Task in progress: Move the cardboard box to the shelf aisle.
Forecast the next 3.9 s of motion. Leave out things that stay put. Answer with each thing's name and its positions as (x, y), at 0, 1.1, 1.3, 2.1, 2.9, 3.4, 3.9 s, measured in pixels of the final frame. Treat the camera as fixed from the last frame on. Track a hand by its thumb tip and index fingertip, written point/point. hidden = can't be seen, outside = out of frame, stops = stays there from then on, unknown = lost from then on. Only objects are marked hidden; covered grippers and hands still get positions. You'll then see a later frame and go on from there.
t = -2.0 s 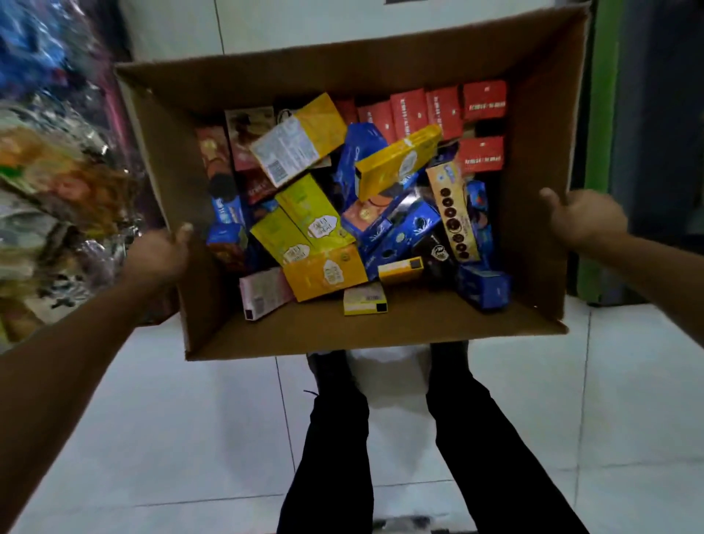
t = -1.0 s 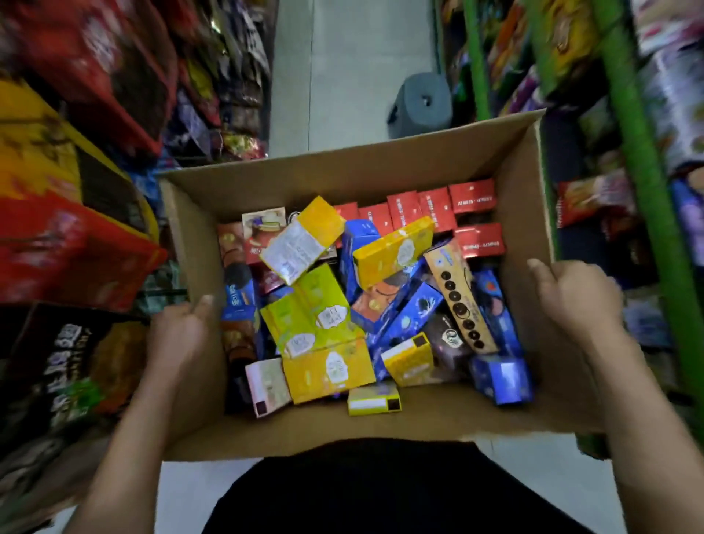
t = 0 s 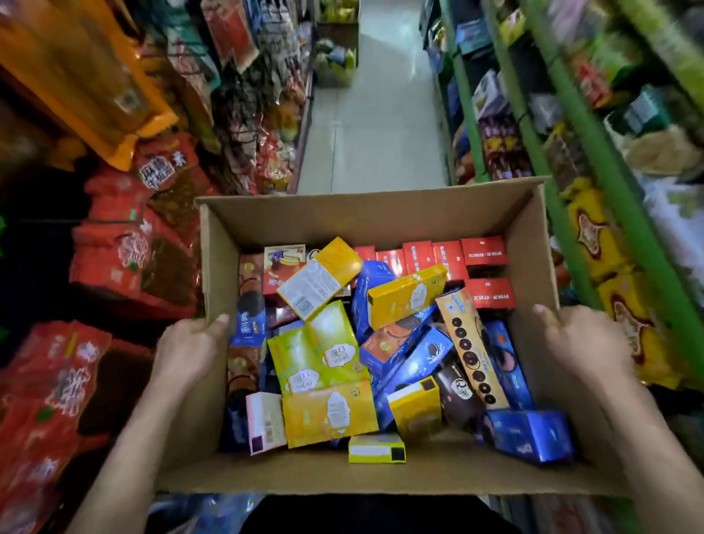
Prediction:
open cardboard box: (380, 341) (382, 54) (377, 25) outside outside outside (367, 21)
left hand: (225, 310)/(221, 335) (293, 35)/(289, 51) (295, 13)/(296, 21) outside outside outside (355, 41)/(362, 48)
right hand: (539, 301)/(557, 331) (471, 23)/(480, 44) outside/(467, 13) outside outside outside outside

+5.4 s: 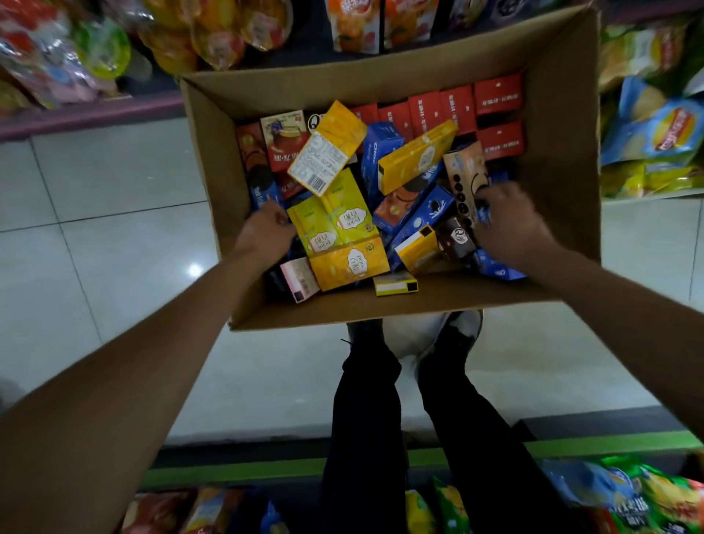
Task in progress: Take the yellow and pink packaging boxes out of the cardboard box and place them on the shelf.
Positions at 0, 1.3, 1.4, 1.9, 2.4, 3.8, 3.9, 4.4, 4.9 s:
pink Pejoy box: (299, 279) (344, 221) (350, 223) (368, 237) (341, 219) (388, 217) (398, 206) (399, 199) (439, 218)
orange Pejoy box: (349, 263) (349, 263) (349, 263) (325, 255) (321, 265) (381, 279) (398, 265) (417, 259) (440, 284)
yellow Pejoy box: (396, 284) (381, 227) (378, 225) (344, 230) (361, 228) (355, 207) (364, 201) (365, 192) (402, 203)
yellow Pejoy box: (315, 226) (315, 226) (315, 226) (315, 226) (315, 226) (332, 242) (326, 243) (365, 250) (374, 258)
yellow Pejoy box: (348, 207) (348, 207) (348, 207) (348, 207) hidden hidden hidden (352, 216) (372, 205)
left hand: (290, 226)/(286, 222) (354, 263)/(350, 233) (360, 275)/(362, 242) (310, 233)/(305, 234) (321, 211)/(317, 224) (324, 236)/(331, 233) (308, 235)/(317, 231) (361, 244)/(372, 247) (376, 259)/(366, 247)
right hand: (481, 222)/(482, 197) (386, 227)/(360, 228) (379, 225)/(357, 229) (366, 256)/(363, 245) (323, 237)/(340, 234) (383, 238)/(378, 225) (396, 228)/(388, 213) (397, 221)/(388, 212) (435, 241)/(420, 231)

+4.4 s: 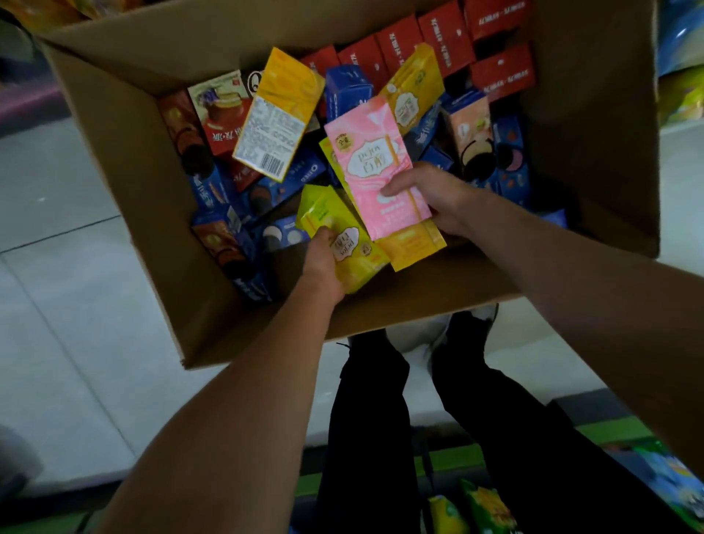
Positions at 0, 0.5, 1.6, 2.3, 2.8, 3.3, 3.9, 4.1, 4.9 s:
pink Pejoy box: (376, 167) (429, 188) hidden hidden hidden hidden hidden hidden hidden
orange Pejoy box: (411, 242) (446, 274) hidden hidden hidden hidden hidden hidden hidden
yellow Pejoy box: (332, 165) (383, 172) hidden hidden hidden hidden hidden hidden hidden
yellow Pejoy box: (311, 201) (327, 183) hidden hidden hidden hidden hidden hidden hidden
left hand: (340, 232)/(354, 233) (358, 250)/(347, 235) unknown
right hand: (379, 198)/(367, 187) (430, 219)/(409, 208) unknown

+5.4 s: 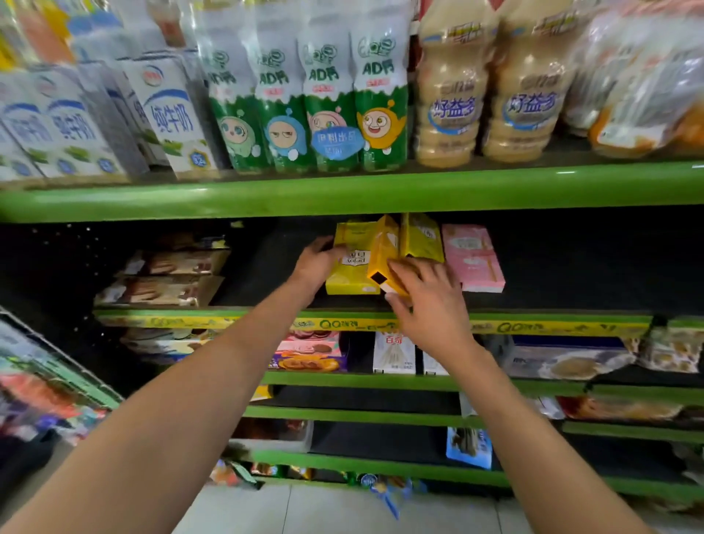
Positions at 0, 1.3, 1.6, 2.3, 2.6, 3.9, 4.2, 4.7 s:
orange Pejoy box: (384, 255) (407, 258) stops
yellow Pejoy box: (354, 258) (304, 249) (278, 246) (310, 256) (312, 267) (277, 262) stops
yellow Pejoy box: hidden (326, 254) (323, 254) (323, 278) (352, 263) (333, 261) stops
left hand: (349, 250)/(338, 241) (302, 273)/(310, 256) (286, 250)/(291, 248) (283, 284)/(300, 235) (280, 267)/(314, 248) (269, 283)/(281, 251) stops
right hand: (390, 295)/(393, 264) (320, 282)/(331, 250) (343, 283)/(352, 256) (351, 261)/(353, 237) (340, 281)/(356, 275) (331, 278)/(353, 253) (340, 285)/(339, 254) (343, 284)/(338, 250)

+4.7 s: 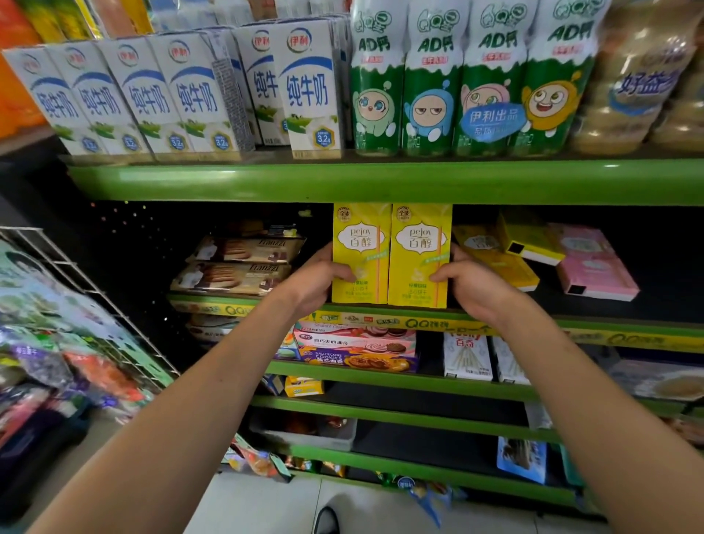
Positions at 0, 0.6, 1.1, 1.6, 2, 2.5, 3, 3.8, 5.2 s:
yellow Pejoy box: (361, 253) (362, 254) (362, 253) (362, 253) (362, 254) (362, 254) (361, 254) (353, 250) (346, 294)
yellow Pejoy box: (420, 255) (420, 255) (420, 255) (420, 255) (420, 256) (422, 256) (421, 256) (418, 254) (346, 246)
left hand: (356, 282)/(364, 244) (354, 284)/(362, 248) (347, 287)/(362, 249) (342, 287)/(360, 250) (343, 287)/(360, 250) (342, 287)/(361, 248) (343, 286)/(361, 249) (345, 261)/(355, 245) (333, 256)/(337, 239)
right hand: (431, 282)/(423, 246) (431, 284)/(423, 248) (429, 285)/(422, 247) (429, 286)/(422, 247) (429, 285)/(422, 248) (429, 285)/(421, 248) (429, 285)/(421, 246) (423, 280)/(428, 240) (345, 254)/(355, 247)

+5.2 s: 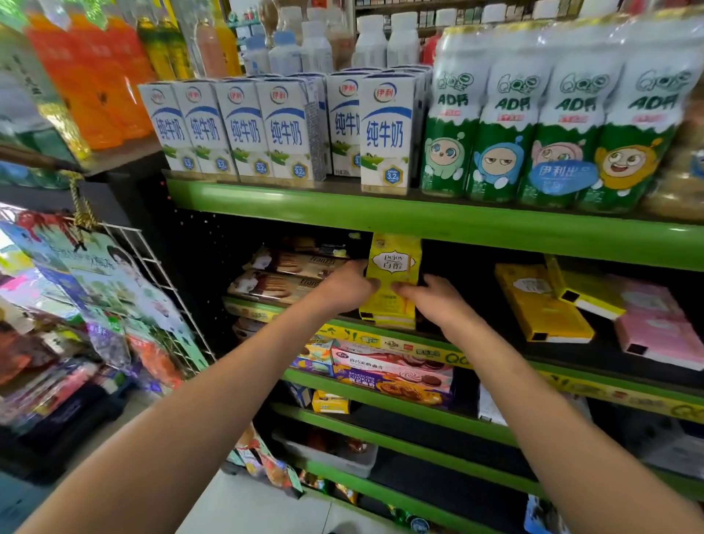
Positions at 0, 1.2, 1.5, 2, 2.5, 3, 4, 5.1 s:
orange Pejoy box: (542, 303) (542, 303) (542, 303) (514, 290) (476, 302) (465, 301) (453, 295) (454, 294)
yellow Pejoy box: (585, 288) (585, 288) (585, 288) (586, 290) (532, 291) (522, 306) stops
yellow Pejoy box: (387, 319) (359, 315) stops
yellow Pejoy box: (392, 273) (366, 278) stops
left hand: (378, 281)/(383, 265) (325, 276)/(330, 259) (323, 266)/(325, 260) (488, 312)/(495, 290) (491, 310)/(471, 294) (478, 311)/(453, 269) (444, 304)/(454, 274) (449, 305)/(457, 275)
right hand: (390, 281)/(400, 274) (364, 278)/(391, 270) (371, 278)/(394, 274) (518, 295)/(543, 264) (525, 307)/(543, 323) (508, 321)/(556, 289) (525, 334)/(521, 291) (528, 319)/(520, 291)

